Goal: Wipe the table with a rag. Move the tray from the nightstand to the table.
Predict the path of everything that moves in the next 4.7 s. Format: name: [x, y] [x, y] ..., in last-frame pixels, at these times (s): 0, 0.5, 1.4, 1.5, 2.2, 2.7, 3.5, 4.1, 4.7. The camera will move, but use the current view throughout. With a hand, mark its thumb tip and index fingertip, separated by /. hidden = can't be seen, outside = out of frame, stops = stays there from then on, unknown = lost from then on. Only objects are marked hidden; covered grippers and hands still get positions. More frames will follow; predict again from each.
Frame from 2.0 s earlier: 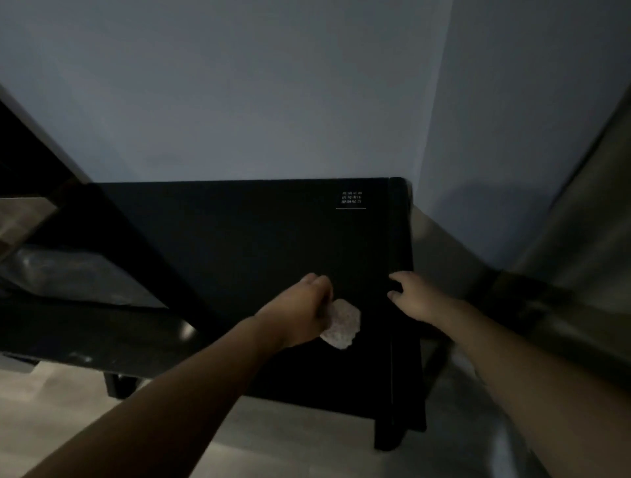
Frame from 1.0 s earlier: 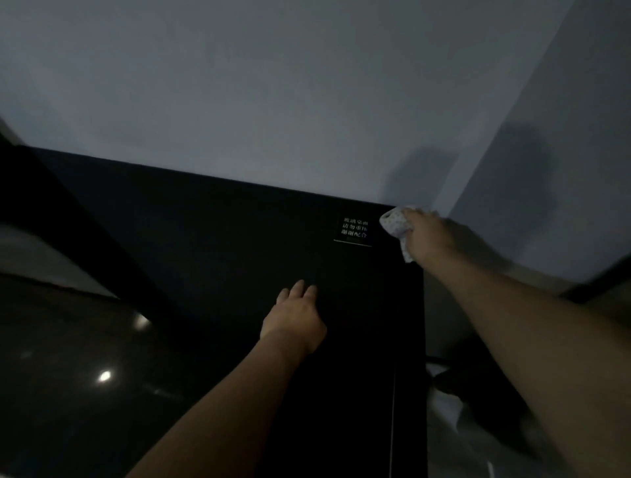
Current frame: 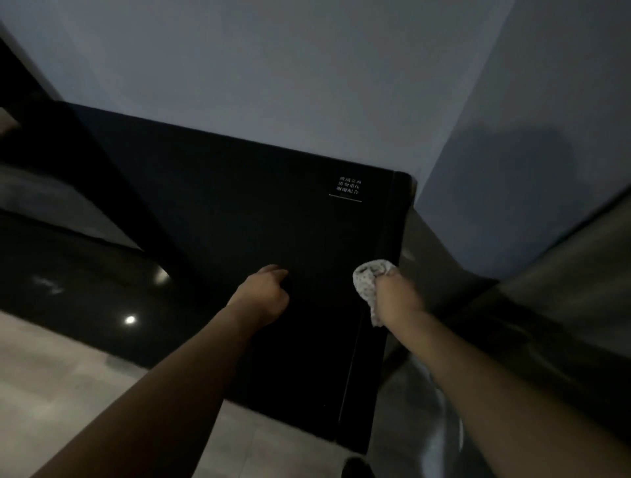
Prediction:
grey patterned rag: [373, 285] [290, 431] outside outside outside outside outside outside outside
left hand: [283, 290]/[289, 267] [162, 416]/[179, 371] outside unknown
right hand: [377, 290]/[381, 277] [299, 442]/[302, 426] outside outside outside outside outside outside outside

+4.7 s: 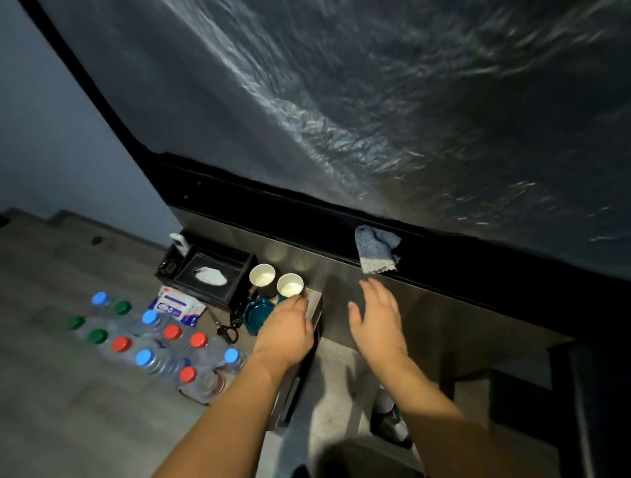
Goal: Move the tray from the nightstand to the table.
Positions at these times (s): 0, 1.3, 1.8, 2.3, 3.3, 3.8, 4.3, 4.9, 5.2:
black tissue box organizer tray: [206, 272] [206, 272] [206, 272] [206, 269] [207, 270] [173, 243] [153, 231] [243, 376] outside
left hand: [308, 316]/[308, 299] outside [78, 236]/[95, 230] [162, 268]/[179, 252] [157, 275]/[171, 263] [115, 234]/[129, 235] [86, 208]/[114, 206] [185, 294]/[208, 311] outside
right hand: [354, 303]/[363, 280] [88, 325]/[101, 299] [164, 252]/[176, 235] [205, 262]/[218, 248] [214, 254]/[214, 247] [182, 223]/[184, 221] [159, 211]/[164, 207] [247, 396]/[264, 378] outside

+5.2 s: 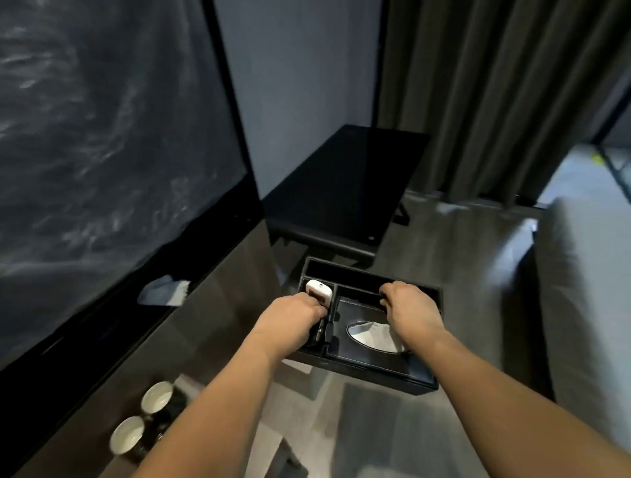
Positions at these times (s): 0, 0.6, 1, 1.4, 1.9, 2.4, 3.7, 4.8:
black tissue box organizer tray: [369, 325] [474, 283] [480, 225] [480, 188] [450, 154] [384, 139] [279, 175] [313, 137]
left hand: [303, 320]/[326, 311] [430, 254]/[448, 256] [442, 201]/[456, 205] [451, 170]/[462, 171] [424, 145]/[431, 145] [367, 144]/[369, 141] [273, 190]/[269, 188] [321, 175]/[310, 176]
right hand: [386, 293]/[385, 297] [497, 264]/[491, 264] [501, 214]/[495, 216] [496, 178]/[490, 180] [458, 140]/[453, 143] [382, 131]/[379, 135] [274, 173]/[276, 175] [316, 159]/[303, 158]

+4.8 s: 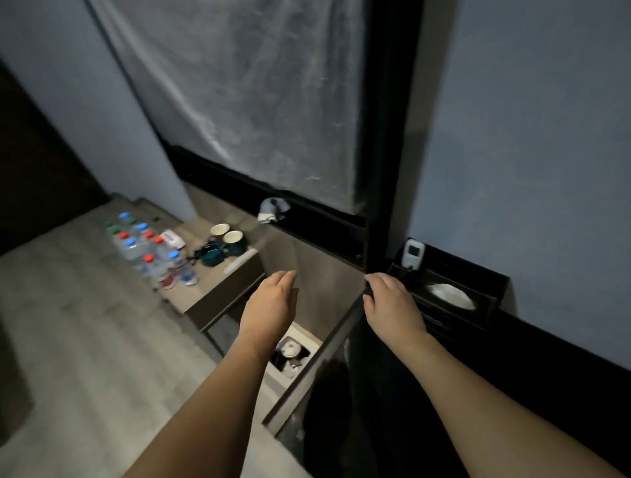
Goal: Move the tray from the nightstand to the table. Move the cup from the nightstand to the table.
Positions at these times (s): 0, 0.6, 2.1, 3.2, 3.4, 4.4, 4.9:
dark brown mug with white interior: [220, 235] [220, 235] [220, 235] [220, 235] [222, 233] [204, 220] [191, 211]
dark green mug with white interior: [235, 242] [235, 242] [235, 242] [235, 242] [236, 241] [216, 222] [201, 237]
left hand: [296, 287]/[295, 272] outside [19, 208]/[27, 205] [205, 233]/[207, 237] [210, 233]/[210, 238] unknown
right hand: [365, 291]/[367, 271] [56, 336]/[52, 314] [66, 204]/[73, 196] [217, 240]/[213, 241] [222, 243]/[220, 246] [202, 227]/[197, 222] [180, 241]/[174, 236]

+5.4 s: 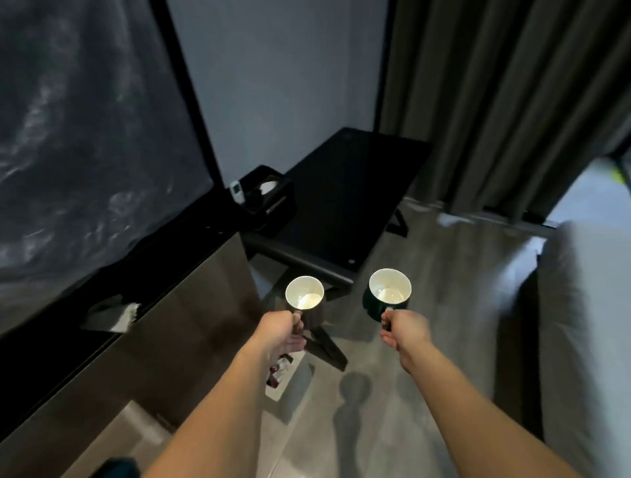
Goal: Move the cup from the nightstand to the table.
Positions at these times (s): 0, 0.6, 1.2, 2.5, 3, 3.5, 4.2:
dark brown mug with white interior: [306, 299] [440, 234] [468, 165] [336, 144] [291, 166] [275, 177] [274, 177]
dark green mug with white interior: [387, 293] [503, 250] [518, 173] [362, 131] [309, 154] [288, 165] [287, 165]
left hand: [297, 317]/[303, 325] [431, 238]/[435, 247] [462, 167]/[465, 172] [350, 143]/[352, 144] [304, 165]/[308, 163] [287, 174]/[289, 173] [285, 171]/[288, 177]
right hand: [387, 316]/[382, 318] [499, 264]/[497, 264] [512, 184]/[512, 182] [374, 131]/[375, 132] [322, 153]/[322, 154] [299, 165]/[299, 165] [293, 165]/[298, 169]

